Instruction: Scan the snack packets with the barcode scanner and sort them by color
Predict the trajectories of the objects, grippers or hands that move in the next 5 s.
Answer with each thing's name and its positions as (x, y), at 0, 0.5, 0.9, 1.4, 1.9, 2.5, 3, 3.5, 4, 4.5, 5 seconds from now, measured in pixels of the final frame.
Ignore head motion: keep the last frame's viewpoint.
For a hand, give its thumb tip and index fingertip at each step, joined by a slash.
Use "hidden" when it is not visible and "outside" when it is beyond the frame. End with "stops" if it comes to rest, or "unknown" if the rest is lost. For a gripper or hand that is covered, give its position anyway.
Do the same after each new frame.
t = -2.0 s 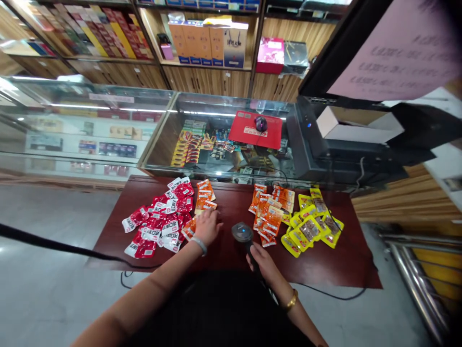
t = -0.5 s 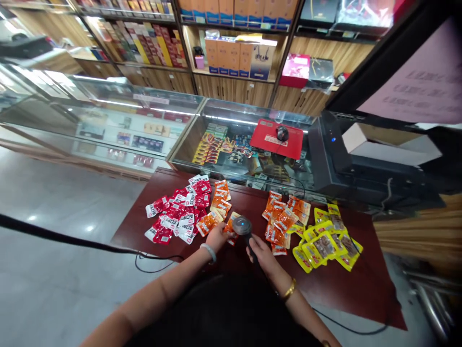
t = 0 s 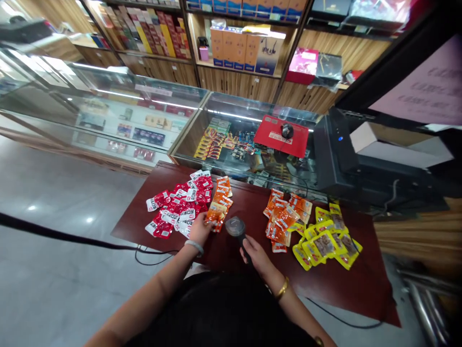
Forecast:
black handheld barcode scanner: (236, 229) (274, 238) (286, 248) (284, 230) (254, 225) (283, 246) (282, 242) (261, 227) (279, 248) (296, 263) (260, 239)
orange snack packet: (214, 218) (228, 221) (228, 221) (228, 221) hidden hidden hidden hidden hidden hidden hidden
orange snack packet: hidden (287, 214) (291, 215) (269, 217) (221, 211) (214, 207) (214, 207) (214, 207) hidden hidden hidden
orange snack packet: hidden hidden hidden hidden (280, 232) (282, 229) (267, 222) (244, 221) (215, 206) stops
orange snack packet: hidden hidden hidden hidden hidden hidden (281, 237) (281, 237) (281, 237) (280, 238) (243, 217)
left hand: (212, 221)/(207, 212) (267, 221)/(267, 215) (287, 225)/(282, 213) (260, 222)/(258, 221) (218, 215)/(216, 214) (271, 233)/(270, 223) (258, 226)/(258, 225) (239, 228)/(238, 227) (245, 229)/(248, 216) (279, 243)/(284, 237) unknown
right hand: (244, 239)/(239, 236) (280, 251)/(273, 255) (292, 258)/(283, 261) (290, 244)/(282, 248) (262, 236)/(256, 238) (291, 259)/(282, 260) (289, 256)/(282, 261) (267, 237)/(262, 241) (287, 262)/(278, 264) (302, 280)/(293, 284) (270, 252)/(261, 250)

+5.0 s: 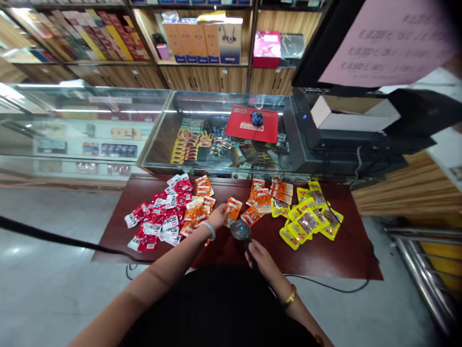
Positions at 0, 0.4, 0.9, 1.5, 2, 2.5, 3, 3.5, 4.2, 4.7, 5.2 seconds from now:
black handheld barcode scanner: (241, 232) (231, 228) (257, 236) (235, 216) (235, 218) (264, 221) (255, 219) (226, 212) (260, 220) (260, 224) (239, 221)
orange snack packet: (227, 214) (196, 204) (197, 198) (197, 198) hidden hidden hidden hidden hidden hidden hidden
orange snack packet: (251, 216) (251, 216) (257, 213) (226, 213) (203, 200) (204, 202) (204, 202) hidden hidden hidden hidden
orange snack packet: hidden hidden hidden (251, 198) (251, 198) (257, 198) (244, 203) (216, 211) (225, 209) stops
orange snack packet: (263, 201) (263, 201) (263, 201) (263, 201) (263, 201) (263, 201) (263, 201) (263, 201) (258, 196) (250, 205) (223, 198)
right hand: (250, 244)/(245, 243) (240, 238)/(235, 237) (264, 246)/(259, 245) (241, 225)/(238, 225) (242, 226)/(238, 228) (270, 231)/(265, 235) (262, 227)/(258, 234) (233, 221)/(230, 224) (265, 230)/(261, 234) (267, 234)/(261, 236) (245, 230)/(242, 233)

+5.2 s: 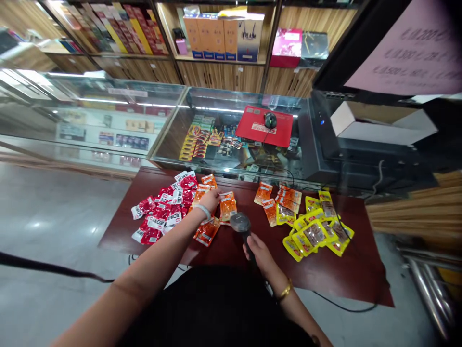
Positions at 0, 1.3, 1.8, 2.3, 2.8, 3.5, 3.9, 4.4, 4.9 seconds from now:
black handheld barcode scanner: (241, 226) (253, 224) (239, 225) (266, 235) (265, 237) (225, 232) (250, 240) (300, 236) (306, 235)
orange snack packet: (263, 193) (241, 199) (216, 198) (222, 191) (222, 191) hidden hidden hidden hidden
orange snack packet: (271, 212) (271, 212) (271, 212) (271, 211) (256, 210) (212, 194) (220, 194) (223, 196) (223, 196)
left hand: (221, 197)/(222, 196) (236, 199)/(234, 199) (214, 196)/(211, 194) (267, 206)/(263, 200) (249, 202)/(247, 201) (204, 201)/(203, 200) (224, 198)/(221, 192) (280, 194)/(274, 193) (280, 196)/(276, 196)
right hand: (247, 236)/(243, 239) (260, 236)/(254, 236) (246, 236)/(241, 236) (272, 249)/(265, 247) (271, 250)/(264, 250) (232, 246)/(230, 243) (256, 257)/(251, 250) (313, 252)/(300, 252) (318, 249)/(303, 247)

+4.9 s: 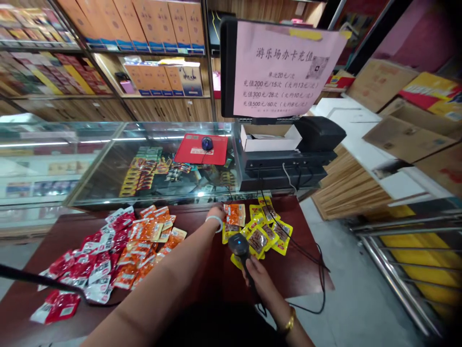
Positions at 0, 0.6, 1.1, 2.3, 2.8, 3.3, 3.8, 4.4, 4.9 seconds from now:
black handheld barcode scanner: (240, 248) (190, 248) (184, 251) (192, 245) (194, 256) (236, 263) (220, 239) (218, 248) (256, 266)
orange snack packet: (234, 214) (176, 239) (130, 235) (124, 239) hidden hidden hidden hidden hidden
orange snack packet: (235, 223) (235, 223) (235, 223) hidden (149, 228) (151, 232) (151, 232) hidden hidden
yellow snack packet: (231, 233) (231, 233) (231, 233) (231, 233) (231, 233) (231, 224) (209, 232) (180, 223) (181, 219)
left hand: (227, 213)/(224, 214) (168, 240)/(166, 246) (136, 237)/(131, 239) unknown
right hand: (246, 260)/(242, 261) (194, 259)/(196, 261) (191, 264)/(191, 268) (198, 257)/(198, 260) (198, 270)/(199, 273) (240, 277)/(239, 285) (223, 251)/(224, 260) (224, 261)/(224, 269) (260, 281)/(254, 281)

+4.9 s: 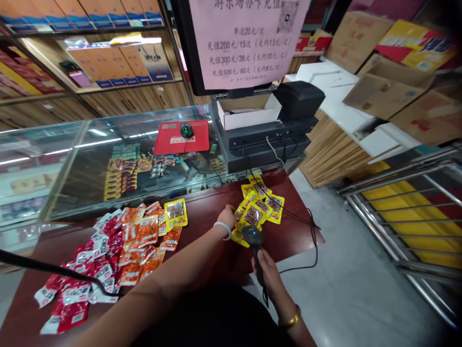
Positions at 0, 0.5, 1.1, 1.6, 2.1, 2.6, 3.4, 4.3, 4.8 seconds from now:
black handheld barcode scanner: (253, 238) (243, 235) (196, 222) (221, 237) (247, 246) (222, 232) (225, 237) (252, 239) (239, 238)
yellow snack packet: (250, 216) (229, 208) (189, 220) (185, 216) (191, 214) stops
yellow snack packet: hidden (251, 222) (251, 222) (251, 222) (250, 222) (212, 226) (183, 224) stops
yellow snack packet: hidden hidden hidden hidden hidden (251, 212) (251, 212) (259, 212) (225, 212)
left hand: (241, 213)/(235, 211) (221, 212)/(220, 215) (182, 227)/(181, 232) (200, 224)/(197, 222) (245, 228)/(240, 224) (206, 227)/(203, 230) (188, 223)/(182, 219) (251, 206)/(247, 203) (212, 211)/(209, 215)
right hand: (258, 250)/(253, 252) (249, 247)/(246, 251) (204, 230)/(207, 240) (229, 247)/(230, 255) (252, 257)/(249, 263) (228, 243)/(230, 251) (231, 247)/(231, 256) (258, 249)/(255, 258) (246, 249)/(244, 257)

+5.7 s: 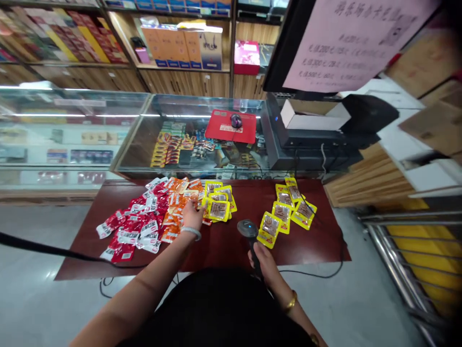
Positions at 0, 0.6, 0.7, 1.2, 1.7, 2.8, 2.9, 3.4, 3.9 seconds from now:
black handheld barcode scanner: (248, 231) (289, 233) (290, 234) (285, 235) (259, 235) (305, 241) (301, 239) (269, 231) (266, 233)
yellow snack packet: (216, 209) (211, 222) (211, 222) (211, 222) (211, 222) (211, 222) (211, 222) hidden hidden
yellow snack packet: (269, 229) (271, 229) (272, 229) (260, 230) (227, 226) (211, 214) stops
yellow snack packet: (281, 217) (281, 217) (281, 217) (281, 217) (281, 217) (277, 216) (272, 219) (243, 226) (226, 221)
left hand: (205, 206)/(199, 203) (265, 231)/(259, 221) (267, 232)/(260, 221) (258, 230)/(253, 229) (226, 228)/(222, 228) (281, 221)/(272, 213) (275, 222)/(268, 215) (246, 230)/(238, 224) (226, 225)/(218, 211)
right hand: (254, 244)/(253, 252) (297, 246)/(292, 255) (299, 246)/(294, 255) (296, 247)/(289, 250) (270, 246)/(267, 252) (317, 253)/(302, 250) (313, 251)/(299, 247) (280, 242)/(276, 248) (277, 244)/(270, 248)

